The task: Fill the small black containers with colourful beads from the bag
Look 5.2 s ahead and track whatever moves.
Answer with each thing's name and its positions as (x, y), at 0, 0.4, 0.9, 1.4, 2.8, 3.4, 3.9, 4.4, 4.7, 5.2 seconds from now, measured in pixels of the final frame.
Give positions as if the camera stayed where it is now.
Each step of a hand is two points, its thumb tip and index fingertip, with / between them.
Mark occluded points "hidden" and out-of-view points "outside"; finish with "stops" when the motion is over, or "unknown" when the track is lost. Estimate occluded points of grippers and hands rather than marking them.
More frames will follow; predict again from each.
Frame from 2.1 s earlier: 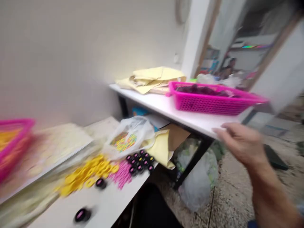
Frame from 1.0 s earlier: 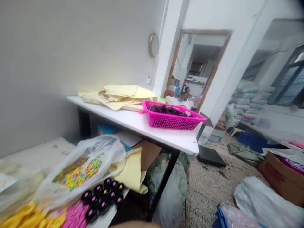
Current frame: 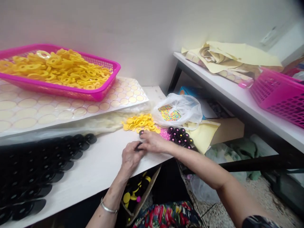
left hand: (144, 149)/(143, 144) (144, 148)/(143, 144) (144, 149)/(142, 144) (143, 149)/(140, 144) (151, 121)/(154, 122) (147, 118)/(150, 119) (148, 114)/(150, 115) (146, 119)/(149, 120) (147, 121)/(151, 122) unknown
right hand: (140, 146)/(142, 143) (140, 144)/(143, 143) (153, 127)/(152, 126) (176, 122)/(175, 118) (175, 119)/(172, 119) (172, 122)/(172, 116) (186, 114)/(183, 115) (185, 116)/(183, 118) (187, 119)/(184, 118) (175, 161)/(170, 158)

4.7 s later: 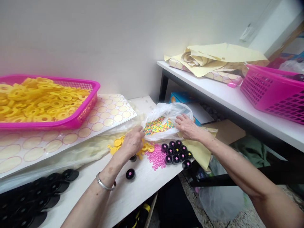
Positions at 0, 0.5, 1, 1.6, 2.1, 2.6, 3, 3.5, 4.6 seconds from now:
small round black container: (131, 174) (131, 174) (131, 174) (131, 174) (131, 174) (127, 174) (117, 175) (119, 174) (160, 126)
right hand: (180, 130)/(178, 130) (171, 191)/(166, 187) outside (132, 192)/(135, 194) (139, 184)/(140, 188) (138, 184)/(139, 187) (162, 129)/(159, 127) (151, 132)/(150, 129) (171, 110)/(165, 119)

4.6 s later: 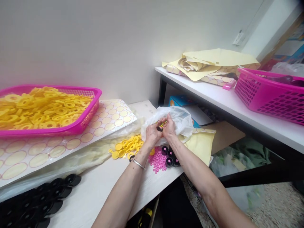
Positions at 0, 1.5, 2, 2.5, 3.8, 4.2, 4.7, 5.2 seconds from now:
small round black container: (160, 129) (118, 179) (118, 181) (119, 182) (120, 183) (120, 186) stops
handful of colourful beads: (164, 124) (118, 179) (118, 180) (119, 182) (120, 182) stops
left hand: (162, 131)/(161, 124) (124, 179)/(120, 169) unknown
right hand: (170, 113)/(164, 122) (142, 161)/(138, 159) unknown

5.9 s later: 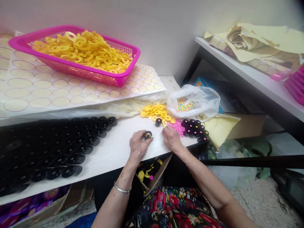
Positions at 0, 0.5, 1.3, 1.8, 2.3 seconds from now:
yellow plastic ring lid: hidden hidden (154, 139) (151, 134) (149, 132)
left hand: (152, 138)/(148, 132) (151, 137)/(147, 130) (154, 140)/(154, 142) (145, 135)/(143, 134) (149, 130)/(147, 132)
right hand: (165, 132)/(164, 134) (168, 121)/(166, 118) (165, 148)/(158, 142) (149, 139)/(148, 133) (146, 137)/(146, 134)

